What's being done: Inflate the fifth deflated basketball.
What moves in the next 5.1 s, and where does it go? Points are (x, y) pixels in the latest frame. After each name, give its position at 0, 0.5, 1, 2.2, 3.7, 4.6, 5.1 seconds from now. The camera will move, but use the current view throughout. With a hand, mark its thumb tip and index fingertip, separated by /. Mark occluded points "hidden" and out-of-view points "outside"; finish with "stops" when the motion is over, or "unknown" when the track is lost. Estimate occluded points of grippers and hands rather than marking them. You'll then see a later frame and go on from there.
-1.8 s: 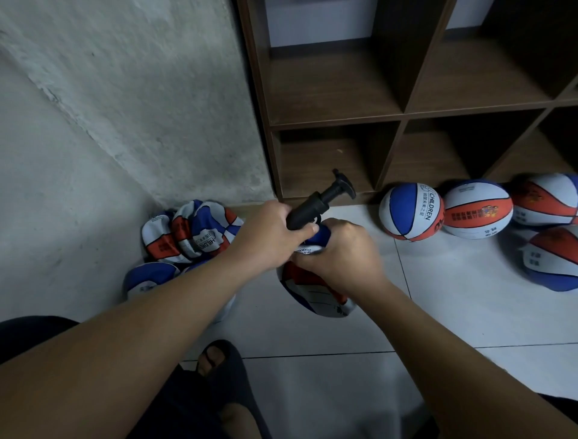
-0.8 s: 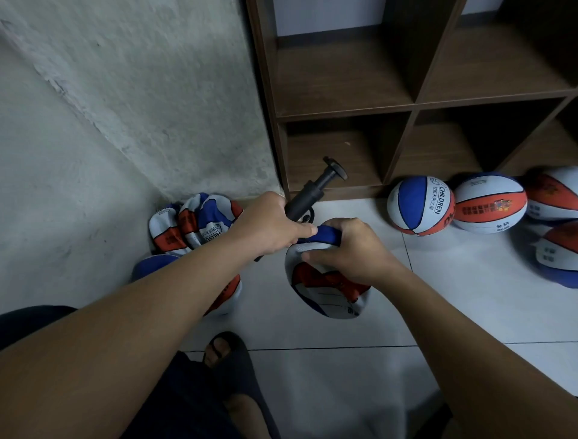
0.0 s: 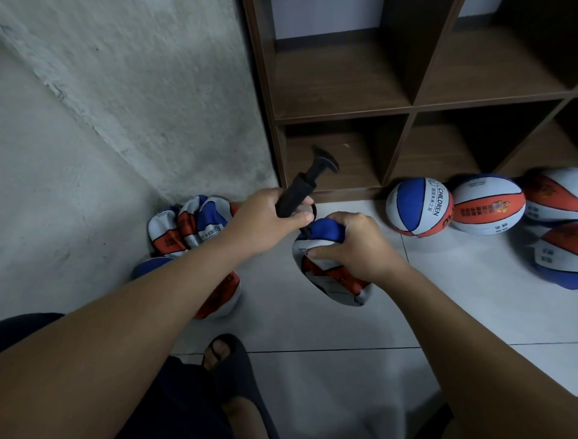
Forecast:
black hand air pump: (291, 199) (292, 216) (296, 210) (289, 237) (288, 270) (305, 285) (302, 280)
red, white and blue basketball: (331, 263) (329, 266) (334, 259) (336, 299) (330, 293) stops
left hand: (310, 217)/(309, 208) (305, 236)/(306, 226) (305, 228)/(285, 234) (300, 252)/(292, 257) (288, 286)/(272, 285) (302, 287)/(289, 288) (299, 285)/(287, 284)
right hand: (306, 251)/(319, 236) (313, 253)/(315, 237) (310, 245)/(315, 228) (319, 285)/(328, 269) (370, 247)/(369, 256) (327, 266)/(326, 289) (362, 261)/(359, 276)

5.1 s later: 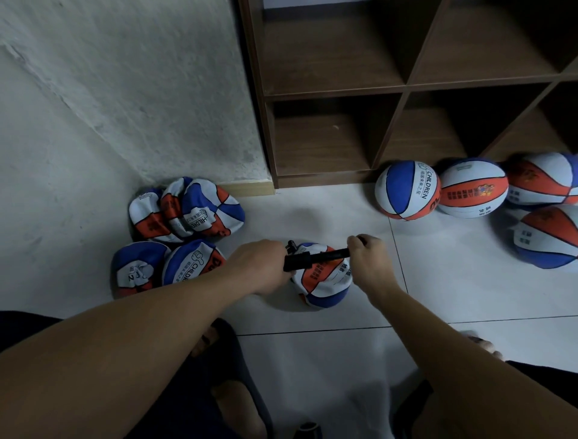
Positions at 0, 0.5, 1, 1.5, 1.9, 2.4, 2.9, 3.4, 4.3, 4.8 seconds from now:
left hand: (289, 268)/(278, 267) (296, 272)/(286, 271) (291, 261)/(278, 265) (296, 267)/(287, 266) (280, 263)/(271, 264) (290, 265)/(281, 263) (284, 259)/(275, 262) (286, 260)/(276, 261) (283, 256)/(273, 257) (292, 258)/(285, 256)
right hand: (353, 243)/(349, 258) (325, 248)/(323, 264) (354, 226)/(352, 242) (322, 233)/(316, 254) (358, 227)/(353, 249) (330, 251)/(325, 264) (358, 228)/(353, 237) (334, 240)/(333, 254) (361, 232)/(356, 243) (322, 234)/(317, 251)

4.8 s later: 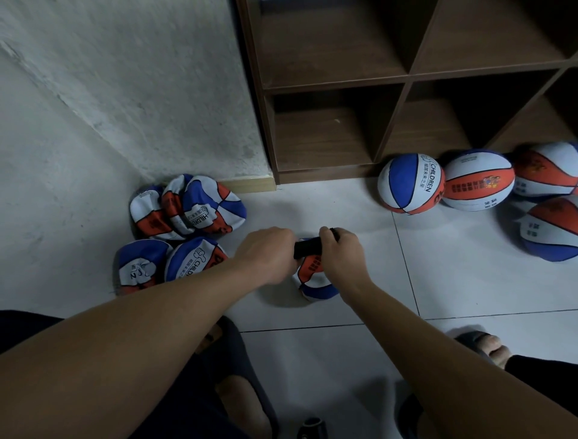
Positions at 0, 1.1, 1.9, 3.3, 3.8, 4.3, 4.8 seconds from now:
black hand air pump: (297, 249) (298, 255) (298, 254) (295, 258) (292, 254) (293, 260) (291, 252)
left hand: (294, 254)/(287, 252) (290, 261)/(286, 258) (285, 258)/(282, 258) (285, 259)/(282, 257) (275, 257)/(271, 256) (282, 261)/(278, 260) (278, 257)/(271, 257)
right hand: (324, 229)/(319, 247) (325, 238)/(317, 252) (330, 235)/(328, 252) (317, 239)/(314, 258) (352, 238)/(346, 250) (318, 244)/(311, 263) (362, 231)/(358, 243)

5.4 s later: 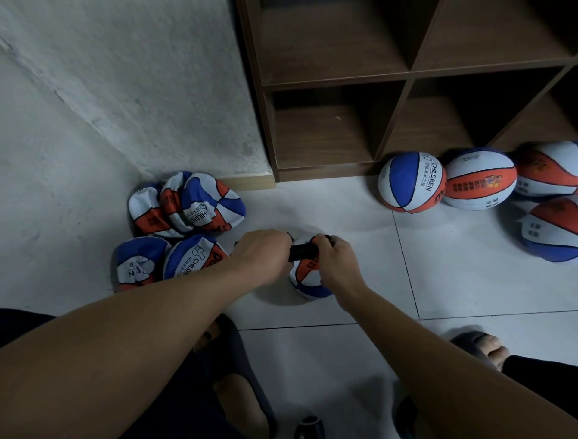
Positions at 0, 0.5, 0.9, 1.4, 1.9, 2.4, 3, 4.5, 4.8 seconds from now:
left hand: (285, 255)/(280, 254) (281, 247)/(275, 251) (285, 246)/(277, 246) (298, 247)/(282, 252) (295, 247)/(278, 248) (298, 249)/(283, 252) (286, 246)/(276, 250) (291, 256)/(286, 256) (283, 247)/(274, 253)
right hand: (320, 237)/(314, 252) (367, 219)/(364, 231) (337, 225)/(331, 242) (333, 221)/(329, 238) (345, 228)/(339, 241) (325, 225)/(319, 242) (344, 228)/(338, 243) (328, 232)/(321, 249) (372, 222)/(370, 236)

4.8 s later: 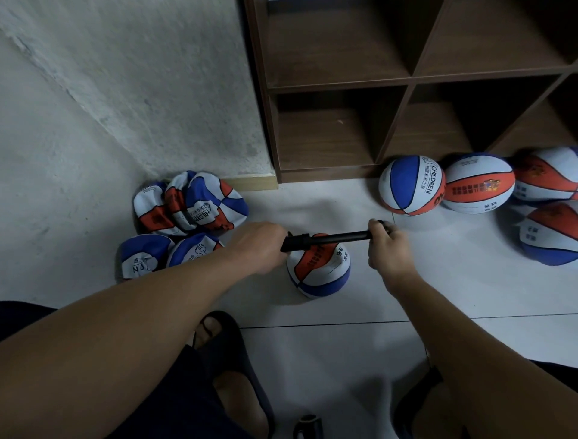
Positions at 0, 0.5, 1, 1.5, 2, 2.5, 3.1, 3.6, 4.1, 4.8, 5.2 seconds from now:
left hand: (286, 246)/(276, 251) (288, 250)/(280, 252) (285, 249)/(278, 252) (285, 251)/(279, 253) (293, 255)/(285, 255) (285, 250)/(276, 252) (289, 253)/(283, 254) (287, 253)/(283, 250) (286, 249)/(283, 251) (289, 248)/(282, 250) (284, 251)/(282, 249)
right hand: (373, 222)/(370, 236) (332, 229)/(324, 249) (342, 225)/(334, 244) (341, 228)/(333, 247) (324, 235)/(316, 251) (362, 230)/(355, 239) (324, 233)/(312, 242) (370, 241)/(367, 247) (323, 235)/(313, 249) (368, 232)/(362, 238) (324, 236)/(319, 254)

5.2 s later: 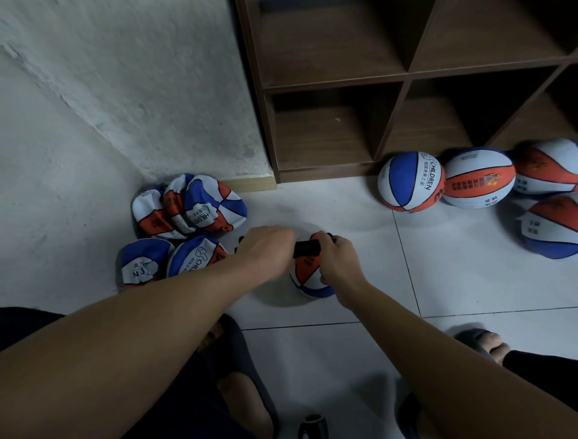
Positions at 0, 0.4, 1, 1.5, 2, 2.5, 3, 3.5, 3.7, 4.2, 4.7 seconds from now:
right hand: (323, 235)/(319, 254) (342, 233)/(336, 247) (341, 237)/(340, 245) (336, 232)/(330, 246) (343, 225)/(337, 243) (323, 224)/(316, 241) (363, 216)/(360, 229) (321, 224)/(315, 250) (320, 228)/(315, 249) (348, 235)/(345, 251) (323, 236)/(317, 253)

